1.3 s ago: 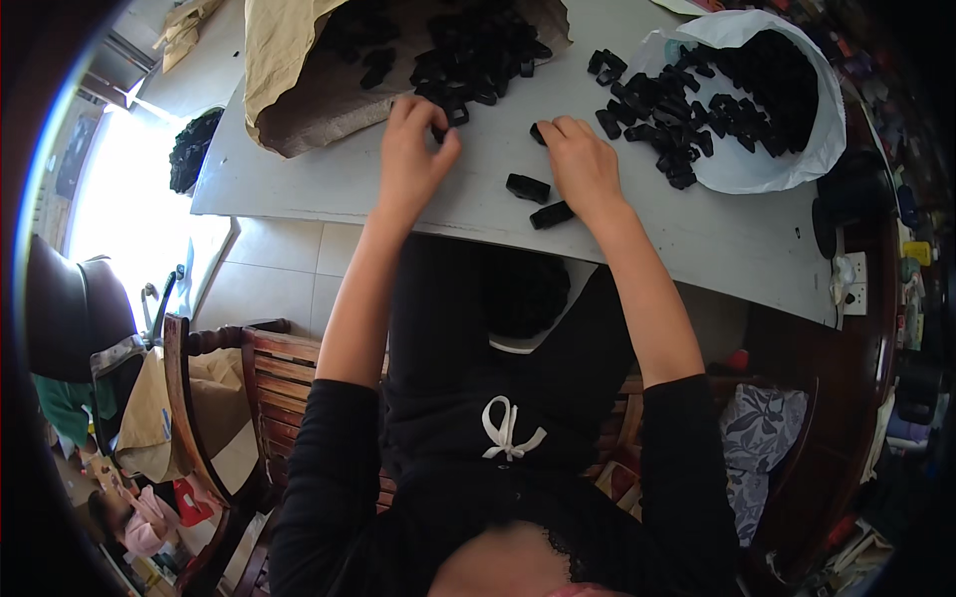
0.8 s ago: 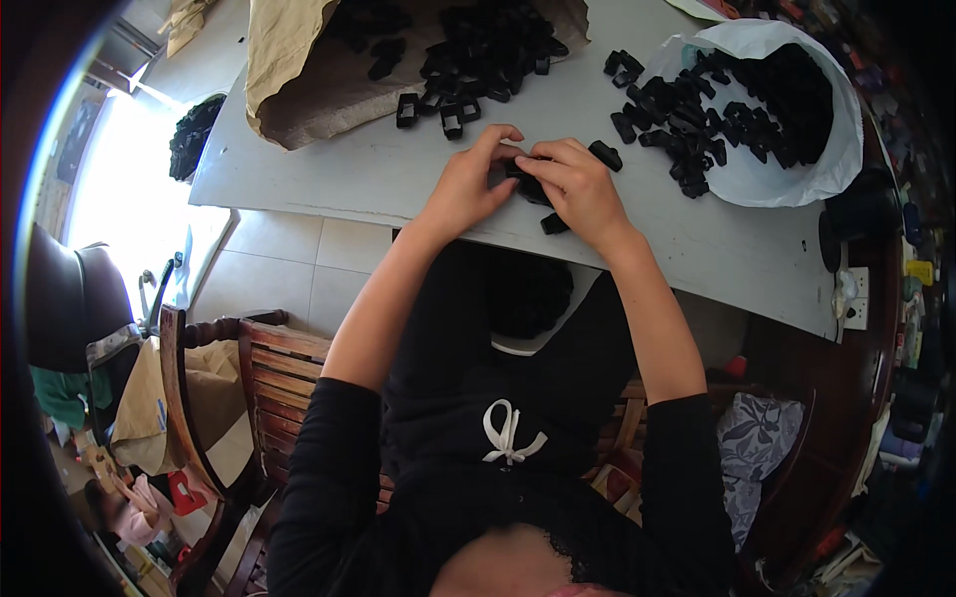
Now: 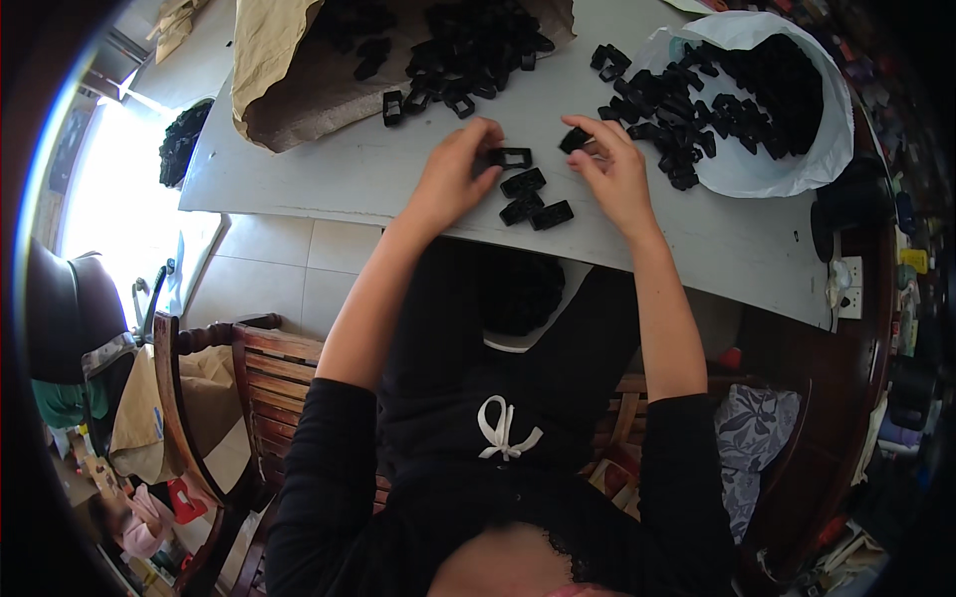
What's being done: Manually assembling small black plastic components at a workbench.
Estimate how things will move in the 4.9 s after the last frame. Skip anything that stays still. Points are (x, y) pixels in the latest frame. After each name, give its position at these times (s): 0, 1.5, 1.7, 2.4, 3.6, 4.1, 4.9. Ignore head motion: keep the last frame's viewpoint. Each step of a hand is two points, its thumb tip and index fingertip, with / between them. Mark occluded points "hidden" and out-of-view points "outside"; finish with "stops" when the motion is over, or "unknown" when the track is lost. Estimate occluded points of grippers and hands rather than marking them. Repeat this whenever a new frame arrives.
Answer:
black plastic buckle: (523, 182) (523, 182) (523, 182) (523, 182) (523, 182) (516, 223) hidden
black plastic buckle: (509, 157) (540, 174) (540, 174) (540, 174) (540, 174) (525, 200) (541, 211)
black plastic buckle: hidden (505, 137) (504, 137) (528, 147) (522, 148) (519, 157) (527, 190)
black plastic buckle: (393, 107) (393, 107) (393, 107) (393, 107) (393, 107) (403, 105) (507, 158)
small black plastic insert: hidden (607, 114) (591, 122) (541, 146) hidden hidden hidden
left hand: (497, 168)/(497, 138) (491, 137)/(498, 118) (474, 134)/(492, 103) (524, 164)/(520, 138) (530, 164)/(526, 137) (431, 119)/(417, 105) (506, 177)/(509, 126)
right hand: (567, 158)/(563, 126) (599, 121)/(607, 109) (586, 125)/(593, 113) (538, 126)/(549, 136) (548, 157)/(538, 138) (522, 208)/(528, 158) (530, 166)/(521, 146)

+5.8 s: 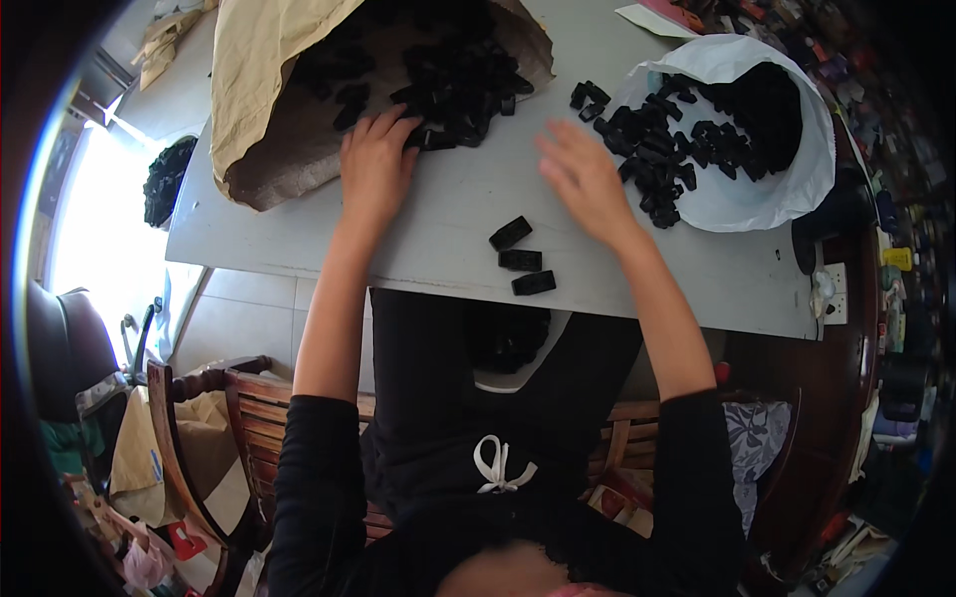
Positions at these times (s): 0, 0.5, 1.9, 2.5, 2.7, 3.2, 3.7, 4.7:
black plastic buckle: hidden (477, 176) (503, 263) stops
black plastic buckle: hidden hidden (413, 192) (476, 214) (481, 215) (504, 243) stops
black plastic buckle: hidden hidden (444, 148) (444, 148) (444, 148) (431, 137) (476, 192) (471, 200)
small black plastic insert: hidden (540, 167) (537, 191) hidden hidden hidden hidden hidden
small black plastic insert: hidden hidden (552, 163) (552, 163) (552, 163) (541, 157) (512, 191) hidden
left hand: (407, 150)/(411, 116) (482, 197)/(491, 167) (427, 201)/(420, 175) (489, 223)/(490, 179) (487, 221)/(487, 180) (451, 159)/(451, 138) (482, 209)/(485, 164) (482, 206)/(484, 158)
right hand: (542, 166)/(537, 138) (530, 208)/(521, 168) (556, 194)/(537, 173) (511, 215)/(496, 189) (512, 221)/(500, 194) (540, 160)/(549, 155) (512, 197)/(509, 173) (480, 219)/(484, 182)

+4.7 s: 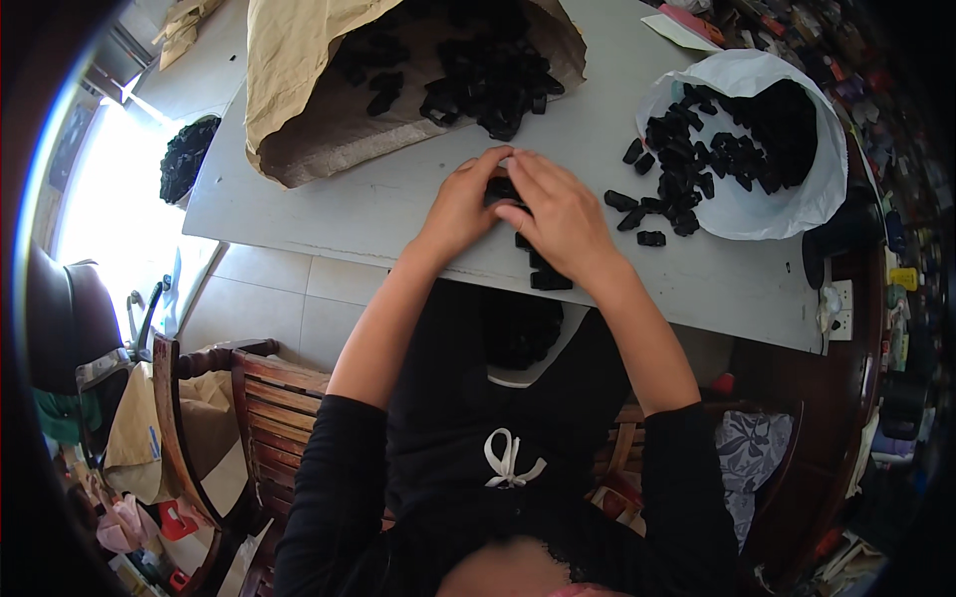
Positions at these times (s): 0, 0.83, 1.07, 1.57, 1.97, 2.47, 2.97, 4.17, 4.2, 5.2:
black plastic buckle: (502, 190) (533, 219) (533, 219) (533, 219) (533, 219) (533, 219) (533, 219) hidden hidden hidden
black plastic buckle: hidden (505, 158) (524, 182) (517, 187) (524, 194) (524, 194) (524, 194) hidden hidden hidden
black plastic buckle: hidden hidden hidden hidden hidden (590, 262) (595, 281) hidden hidden hidden
black plastic buckle: hidden hidden hidden hidden hidden hidden (519, 132) (519, 132) (519, 132) (580, 204)
small black plastic insert: (620, 200) (579, 181) (547, 181) hidden hidden hidden hidden hidden hidden hidden
small black plastic insert: hidden hidden (635, 219) (635, 219) (628, 220) (628, 191) (651, 238) hidden hidden hidden
left hand: (508, 198)/(513, 151) (500, 173)/(493, 150) (513, 192)/(514, 156) (508, 165)/(513, 144) (511, 135)/(499, 116) (496, 140)/(498, 113) (598, 285)/(599, 266) (555, 323)/(566, 275) (552, 314)/(563, 273) (593, 218)/(588, 200)
right hand: (506, 211)/(512, 174) (576, 190)/(581, 168) (550, 183)/(547, 160) (543, 211)/(525, 190) (627, 228)/(623, 208) (612, 186)/(609, 170) (638, 232)/(639, 211) (610, 308)/(602, 289) (626, 296)/(620, 279) (603, 165)/(613, 163)

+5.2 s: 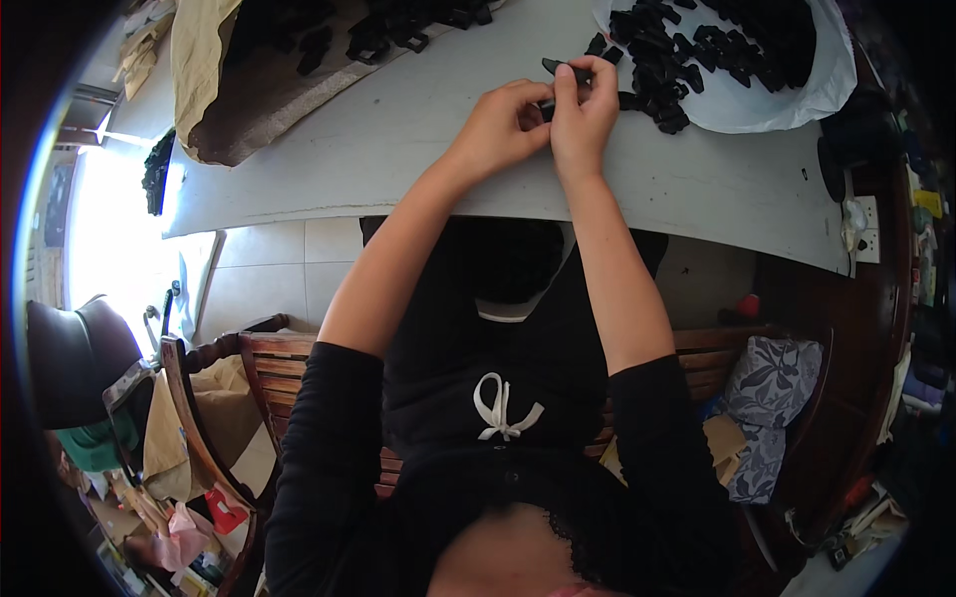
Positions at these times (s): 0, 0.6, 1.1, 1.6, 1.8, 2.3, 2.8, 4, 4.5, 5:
black plastic buckle: (538, 112) (521, 147) (521, 169) (526, 196) (526, 196) (526, 196) (517, 209) hidden hidden hidden
black plastic buckle: hidden (529, 105) (529, 105) (529, 105) (530, 112) (519, 130) (508, 146) (508, 154) stops
black plastic buckle: hidden hidden hidden hidden hidden hidden hidden (489, 120) (512, 143) (512, 143)
black plastic buckle: hidden hidden hidden hidden hidden hidden hidden (367, 58) (373, 60) (438, 83)
small black plastic insert: (565, 70) (579, 67) (534, 167) hidden hidden hidden hidden hidden hidden hidden
small black plastic insert: hidden hidden (628, 99) (623, 100) (600, 119) hidden hidden hidden hidden hidden
left hand: (557, 126)/(549, 108) (520, 166)/(517, 147) (523, 185)/(529, 136) (502, 126)/(526, 107) (511, 112)/(541, 92) (529, 149)/(535, 120) (399, 54)/(414, 26) (501, 132)/(500, 73) (359, 64)/(367, 35) (433, 77)/(434, 40)
right hand: (559, 67)/(571, 64) (576, 75)/(585, 58) (539, 179)/(533, 160) (631, 109)/(631, 87) (607, 128)/(603, 100) (545, 139)/(532, 117) (530, 181)/(520, 145) (509, 138)/(499, 113) (608, 67)/(562, 30) (571, 96)/(547, 68)

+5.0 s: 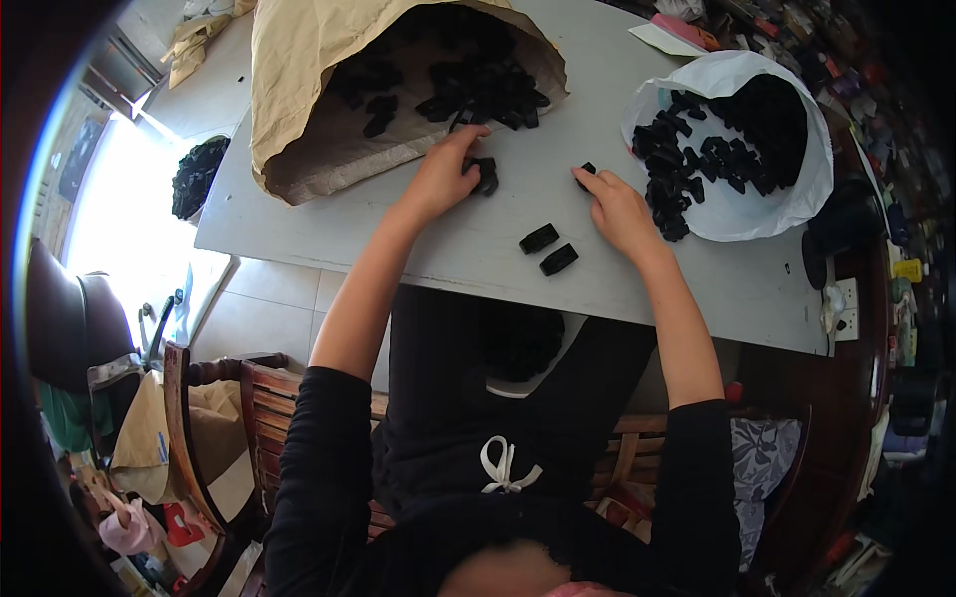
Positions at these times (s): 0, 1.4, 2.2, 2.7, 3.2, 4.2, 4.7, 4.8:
black plastic buckle: (538, 239) (538, 239) (521, 275) hidden hidden hidden hidden hidden
black plastic buckle: (484, 175) (526, 191) (524, 259) hidden hidden hidden hidden hidden
black plastic buckle: hidden hidden hidden hidden (482, 204) (507, 236) stops
small black plastic insert: (587, 173) (544, 190) hidden hidden hidden hidden hidden hidden
small black plastic insert: hidden hidden hidden (615, 175) (617, 218) (532, 238) hidden hidden
left hand: (479, 168)/(486, 134) (517, 208)/(513, 180) (484, 203)/(515, 180) (492, 210)/(528, 181) (468, 183)/(474, 158) (512, 249)/(525, 195) (510, 251)/(519, 179) (512, 253)/(521, 179)
right hand: (592, 202)/(576, 175) (539, 196)/(531, 169) (538, 282)/(527, 249) (616, 184)/(633, 159) (626, 233)/(625, 212) (533, 241)/(532, 221) (518, 243)/(510, 227) (519, 243)/(513, 226)

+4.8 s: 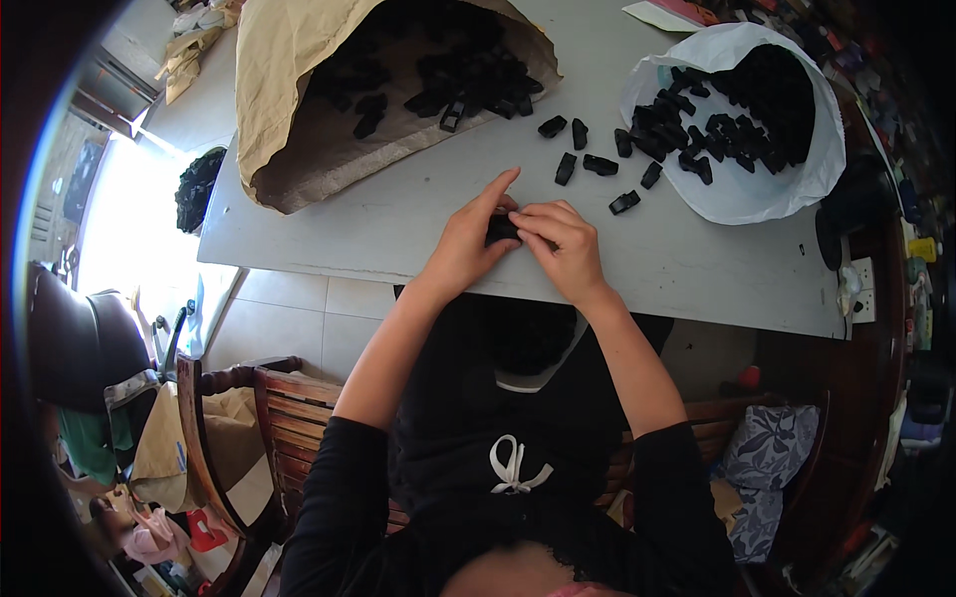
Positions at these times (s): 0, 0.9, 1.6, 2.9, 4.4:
black plastic buckle: hidden hidden (545, 217) (536, 264) (543, 288)
small black plastic insert: (624, 201) (624, 201) (605, 225) hidden hidden
left hand: (514, 245)/(518, 169) (521, 136)/(521, 102) (530, 204)/(542, 203) (535, 281)/(550, 231) (447, 195)/(459, 176)
right hand: (521, 234)/(513, 218) (611, 277)/(599, 250) (599, 224)/(602, 201) (563, 282)/(550, 263) (544, 255)/(527, 230)

